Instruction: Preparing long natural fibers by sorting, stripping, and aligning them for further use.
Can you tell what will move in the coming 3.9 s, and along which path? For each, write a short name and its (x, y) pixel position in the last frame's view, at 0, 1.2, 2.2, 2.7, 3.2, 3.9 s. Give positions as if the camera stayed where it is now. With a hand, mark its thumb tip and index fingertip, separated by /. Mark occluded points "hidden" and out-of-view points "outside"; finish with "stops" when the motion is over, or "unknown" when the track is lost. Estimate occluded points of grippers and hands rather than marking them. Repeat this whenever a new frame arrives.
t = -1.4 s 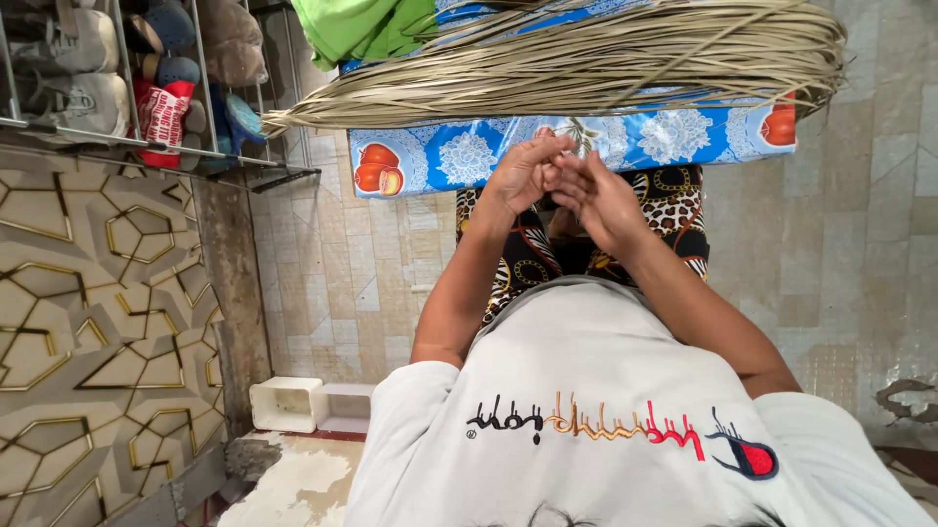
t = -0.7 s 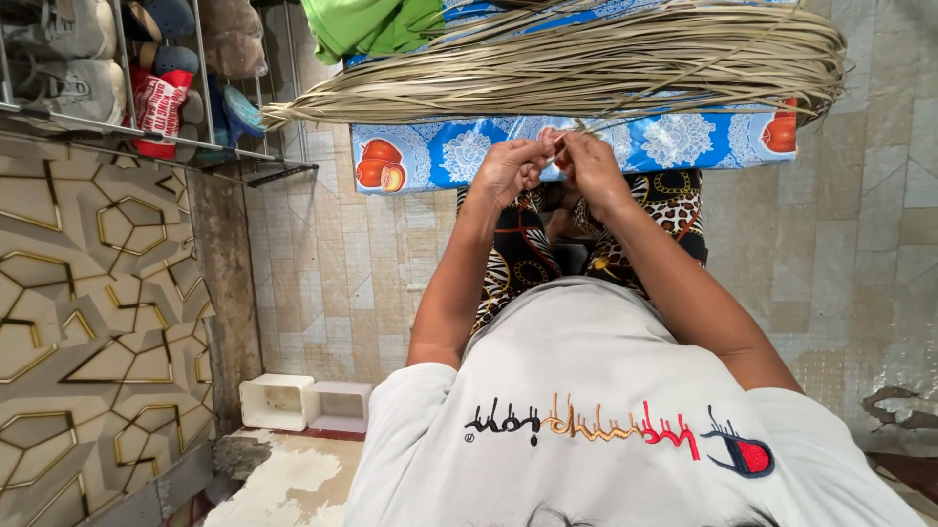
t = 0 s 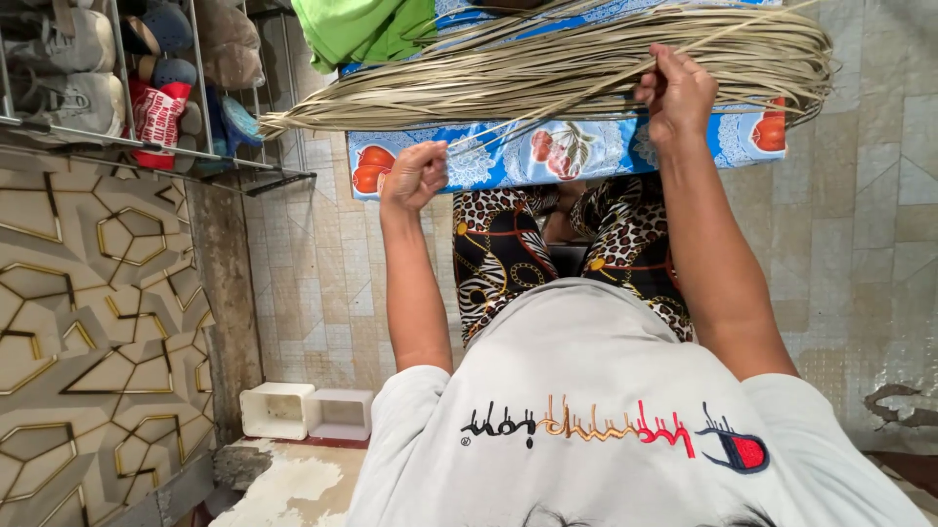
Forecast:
long dried fiber strip: (608, 83) (596, 91) (603, 80) (632, 113) (635, 110) (650, 111)
left hand: (446, 145)/(436, 160) (406, 168)/(409, 178) (397, 157)/(402, 159) (428, 183)/(417, 198) (392, 175)/(396, 171) (422, 192)/(426, 190)
right hand: (657, 47)/(652, 47) (686, 36)/(681, 32) (707, 37)/(702, 36) (740, 50)/(736, 49) (753, 54)/(748, 52) (757, 54)/(753, 54)

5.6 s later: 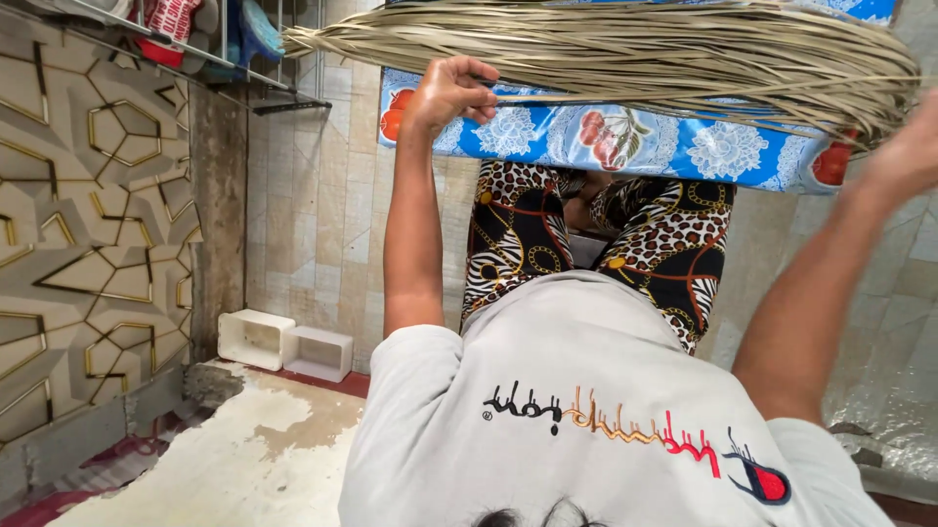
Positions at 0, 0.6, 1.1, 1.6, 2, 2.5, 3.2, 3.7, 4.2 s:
long dried fiber strip: (703, 94) (727, 97) outside outside hidden hidden hidden hidden hidden
left hand: (496, 95)/(496, 78) (532, 104)/(524, 92) outside outside outside (571, 75)/(574, 72) (585, 53)/(594, 47) (590, 57)/(595, 47) (610, 42)/(605, 54)
right hand: (937, 90)/(919, 118) (552, 101)/(549, 102) outside outside (623, 50)/(629, 39) (637, 39)/(638, 37) (635, 28)/(635, 26) (631, 29)/(629, 30) (625, 46)/(626, 46)

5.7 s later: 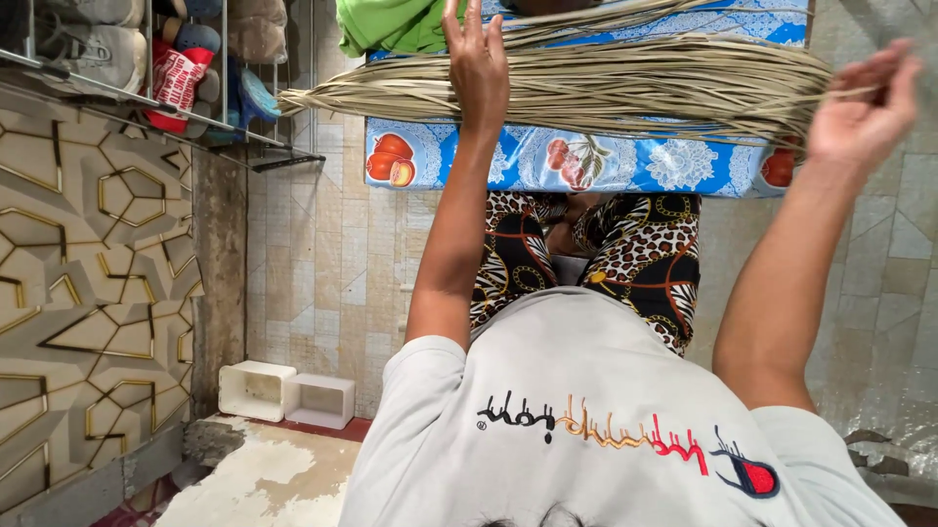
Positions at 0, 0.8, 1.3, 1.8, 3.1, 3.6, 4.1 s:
long dried fiber strip: (824, 97) (570, 37) (824, 126) (800, 94) (726, 136) (527, 64) (656, 68)
left hand: (496, 19)/outside (580, 97)/(584, 99) (516, 64)/(523, 63) (463, 64)/(459, 83) (457, 74)/(467, 76) (594, 153)/(605, 160) (586, 259)/(586, 259)
right hand: (913, 62)/(913, 46) (685, 107)/(693, 112) (922, 106)/(920, 112) outside/(925, 132) (919, 77)/(903, 91) (633, 149)/(592, 155) (616, 155)/(599, 168)

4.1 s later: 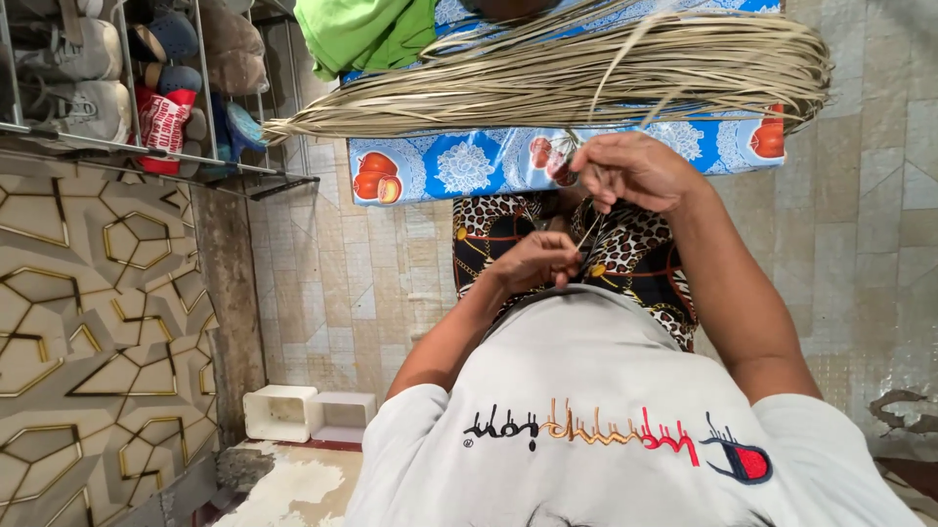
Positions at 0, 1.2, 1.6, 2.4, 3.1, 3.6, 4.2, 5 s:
long dried fiber strip: (619, 56) (666, 137) (673, 140) (667, 136) (661, 122) (660, 117) (592, 41) (575, 2)
left hand: (575, 254)/(576, 254) (485, 184)/(489, 191) (485, 188)/(495, 190) (473, 181)/(481, 180) (476, 164)/(479, 159) (495, 160)/(494, 142) (453, 92)/(447, 87) unknown
right hand: (588, 149)/(573, 164) (822, 52)/(816, 50) (846, 53)/(855, 60) (858, 51)/(869, 56) (902, 18)/(897, 26) (594, 166)/(575, 173) (581, 50)/(581, 48) outside

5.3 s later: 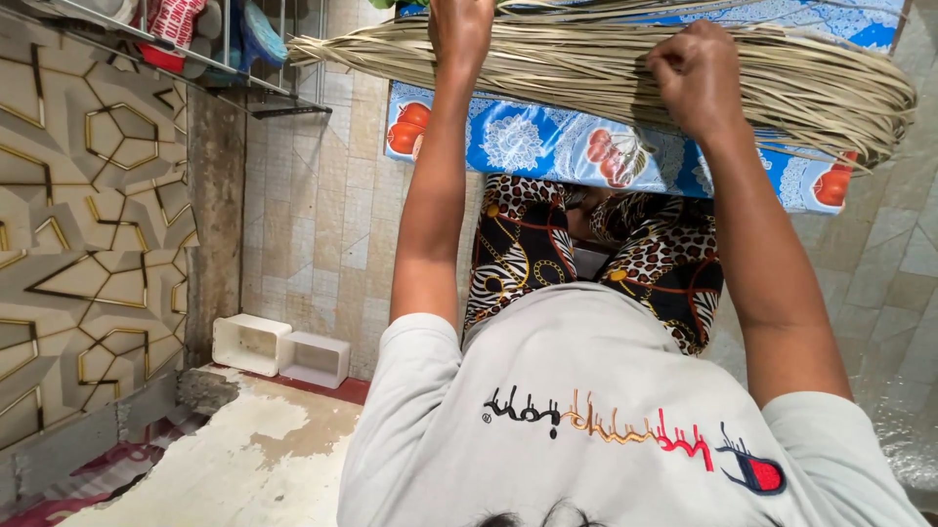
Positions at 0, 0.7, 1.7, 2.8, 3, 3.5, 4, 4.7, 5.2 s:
left hand: outside (560, 104)/(561, 103) (562, 96)/(565, 94) (583, 84)/(590, 82) (584, 79)/(590, 74) (583, 80)/(590, 73) (651, 130)/(662, 111) (642, 84)/(645, 86) (687, 127)/(689, 125)
right hand: (654, 60)/(653, 65) (620, 66)/(618, 71) (668, 43)/(664, 9) (590, 72)/(600, 72) (604, 75)/(605, 67) (703, 104)/(706, 107) (653, 126)/(660, 116) outside (692, 125)/(692, 111)

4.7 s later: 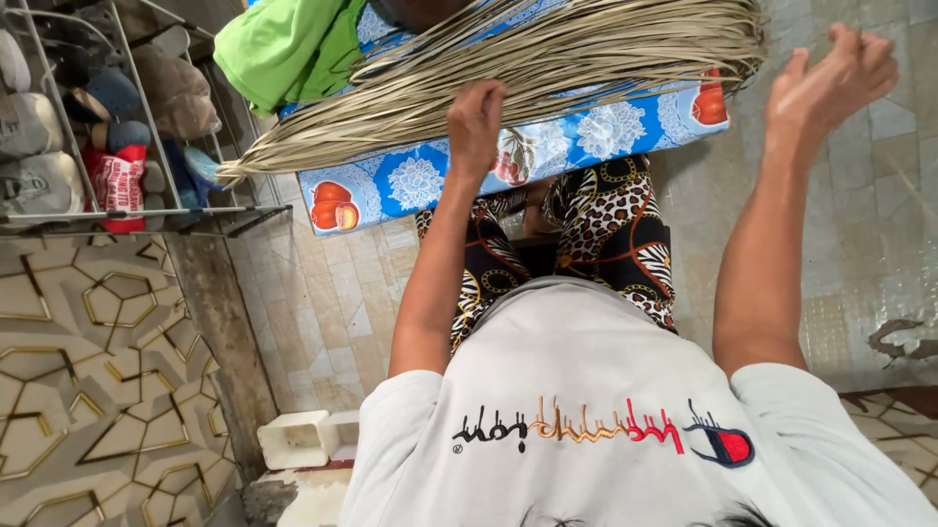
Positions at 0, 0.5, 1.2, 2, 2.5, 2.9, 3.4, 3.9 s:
long dried fiber strip: hidden (557, 103) (555, 98) (542, 65) (532, 41) (535, 73) (487, 42) (570, 57)
left hand: (499, 89)/(504, 89) (545, 111)/(546, 109) (544, 96)/(546, 105) (482, 69)/(489, 76) (520, 106)/(532, 106) (400, 85)/(401, 84) (476, 83)/(486, 70) (535, 136)/(543, 139)
right hand: (799, 43)/(835, 36) (546, 108)/(540, 98) (557, 99)/(562, 102) unknown

